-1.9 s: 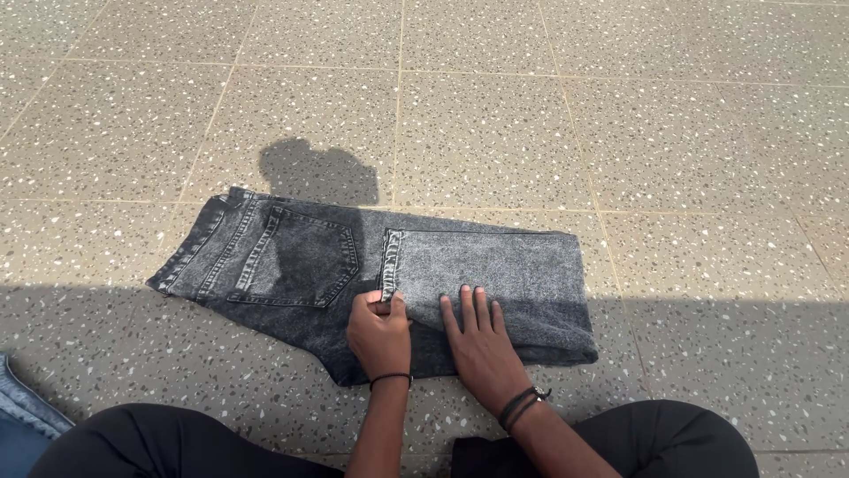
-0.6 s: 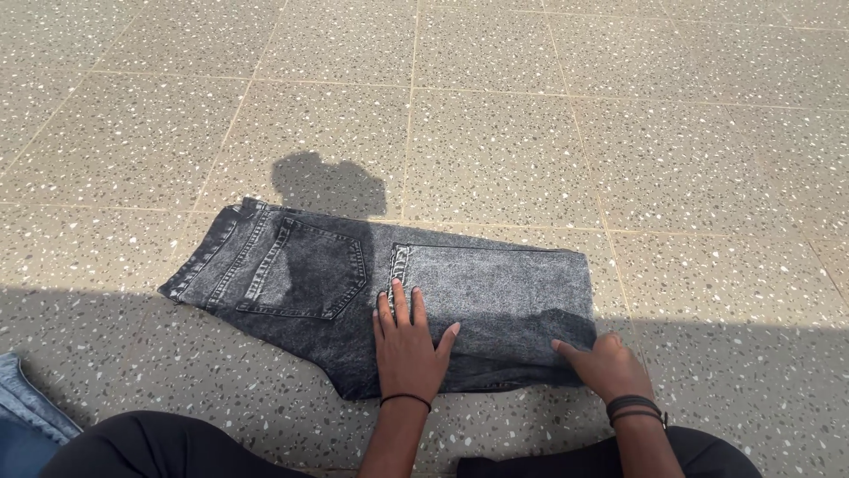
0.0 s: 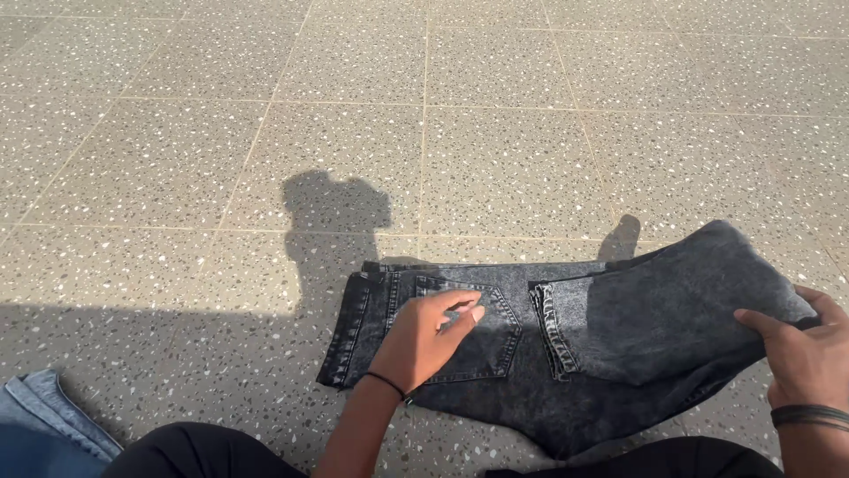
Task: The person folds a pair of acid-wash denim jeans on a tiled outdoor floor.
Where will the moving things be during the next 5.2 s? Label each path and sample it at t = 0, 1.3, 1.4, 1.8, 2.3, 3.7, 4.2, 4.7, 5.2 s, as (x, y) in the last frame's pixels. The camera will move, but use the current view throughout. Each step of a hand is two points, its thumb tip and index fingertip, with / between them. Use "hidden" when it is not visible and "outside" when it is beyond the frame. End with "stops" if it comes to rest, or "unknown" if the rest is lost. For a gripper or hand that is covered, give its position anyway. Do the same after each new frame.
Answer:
dark gray acid-wash jeans: (564, 339) (464, 324) (456, 316) (443, 302) (446, 304) (455, 305) (455, 305) (455, 305) (456, 321)
left hand: (480, 313)/(476, 295) (386, 305)/(357, 314) (377, 294)/(351, 301) (367, 288)/(350, 312) (442, 330)/(406, 266) (420, 272)/(369, 240) (425, 279)/(412, 244) (449, 318)/(414, 260) (369, 359)/(380, 314)
right hand: (734, 313)/(776, 290) (520, 410)/(523, 342) (520, 395)/(517, 327) (531, 388)/(505, 330) (520, 396)/(527, 341) (467, 308)/(499, 276) (443, 282)/(458, 247) (511, 333)/(553, 294) (554, 418)/(557, 350)

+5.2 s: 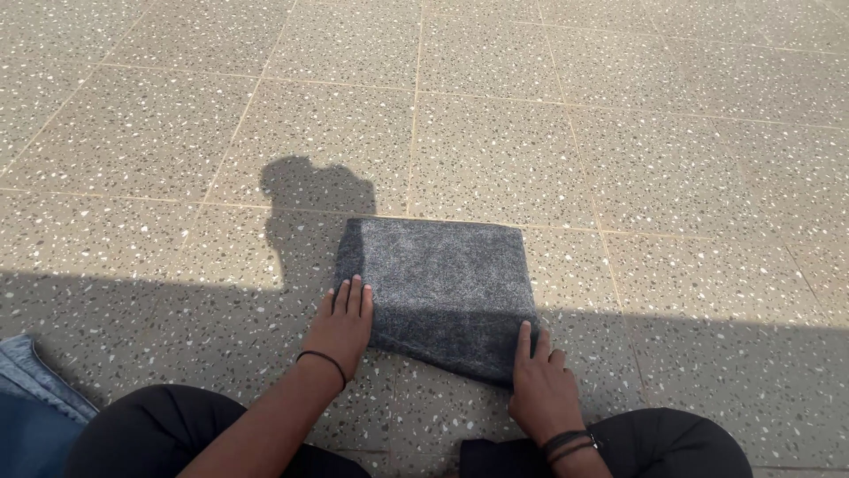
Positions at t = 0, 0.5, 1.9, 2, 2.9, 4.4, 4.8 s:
dark gray acid-wash jeans: (438, 295) (440, 277) (422, 316) (422, 319) (423, 326) (423, 317) (423, 317)
left hand: (353, 329)/(365, 287) (353, 315)/(365, 291) (332, 267)/(320, 281) (337, 281)/(329, 279) (357, 285)/(366, 303) (435, 307)/(416, 268) (414, 298)/(400, 251)
right hand: (526, 386)/(531, 324) (538, 345)/(539, 313) (481, 403)/(489, 320) (468, 401)/(473, 321) (443, 334)/(455, 335) (394, 407)/(406, 346) (396, 409)/(417, 334)

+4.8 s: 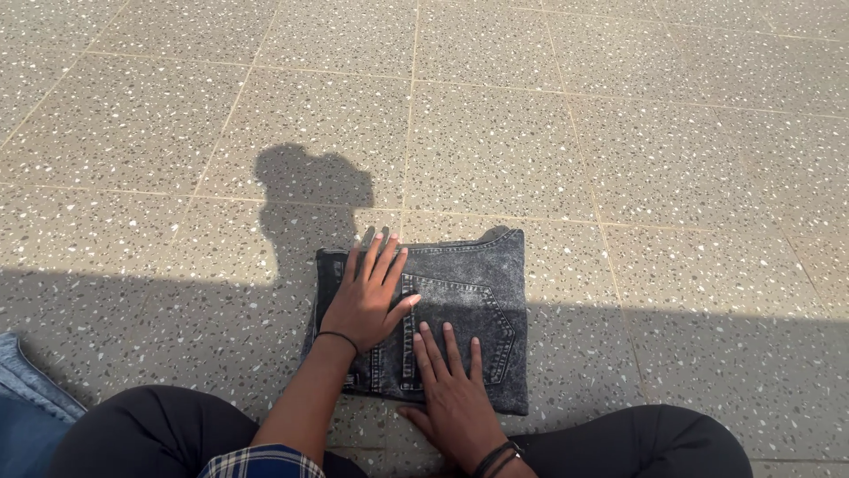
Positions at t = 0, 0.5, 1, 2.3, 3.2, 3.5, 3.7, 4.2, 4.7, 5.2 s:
dark gray acid-wash jeans: (422, 323) (422, 323) (430, 306) (429, 301) (429, 301) (429, 301) (429, 301) (429, 307) (429, 314) (435, 311)
left hand: (415, 297)/(400, 249) (394, 265)/(372, 233) (459, 298)/(446, 257) (429, 292)/(406, 251) (430, 291)/(407, 249) (430, 293)/(407, 250) (429, 294)/(405, 252) (321, 344)/(298, 338) (337, 339)/(328, 336) (329, 291)/(329, 303)
right hand: (398, 412)/(419, 334) (441, 334)/(509, 296) (460, 316)/(502, 280) (452, 253)/(492, 224) (437, 267)/(477, 227) (442, 283)/(480, 243) (443, 302)/(480, 262) (373, 411)/(384, 333) (375, 317)/(399, 302) (337, 377)/(357, 317)

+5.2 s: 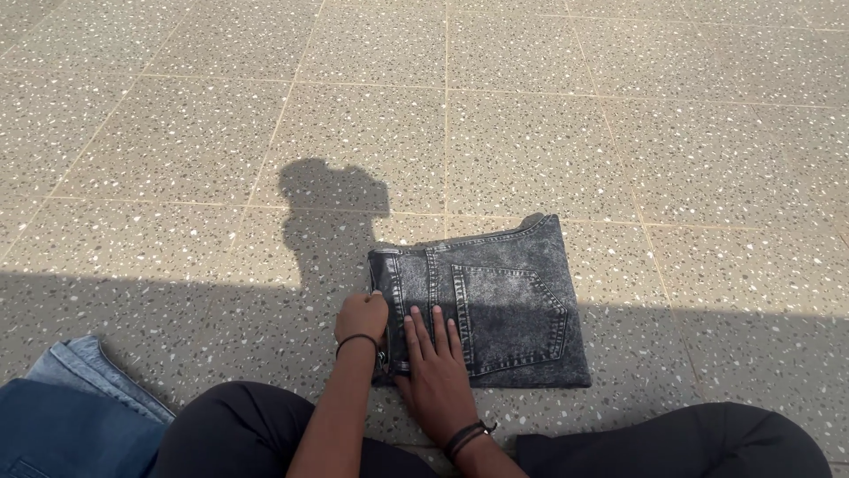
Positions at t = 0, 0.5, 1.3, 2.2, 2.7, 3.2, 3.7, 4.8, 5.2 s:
left hand: (375, 293)/(374, 304) (410, 294)/(387, 298) (421, 274)/(380, 290) (405, 292)/(373, 302) (416, 391)/(423, 311) (395, 342)/(383, 298) (397, 250)/(362, 229) (409, 261)/(376, 250) (461, 293)/(439, 261)
right hand: (392, 373)/(410, 315) (379, 374)/(413, 314) (383, 399)/(414, 322) (449, 379)/(453, 317) (568, 361)/(560, 310) (566, 336)/(576, 310) (592, 240)/(606, 240) (485, 357)/(544, 292) (431, 384)/(464, 313)

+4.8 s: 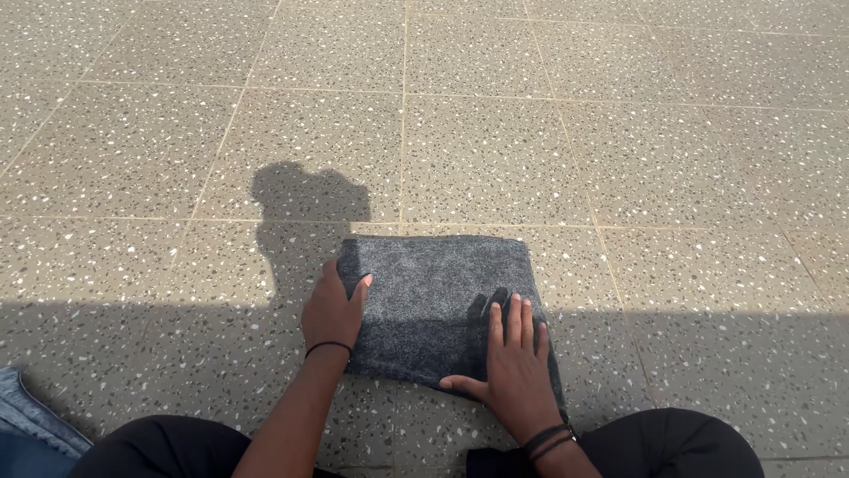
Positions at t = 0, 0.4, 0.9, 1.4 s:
left hand: (369, 278)/(335, 267) (421, 310)/(398, 277) stops
right hand: (445, 377)/(505, 307) (390, 407)/(424, 331) (443, 320)/(485, 286) (481, 305)/(511, 273)

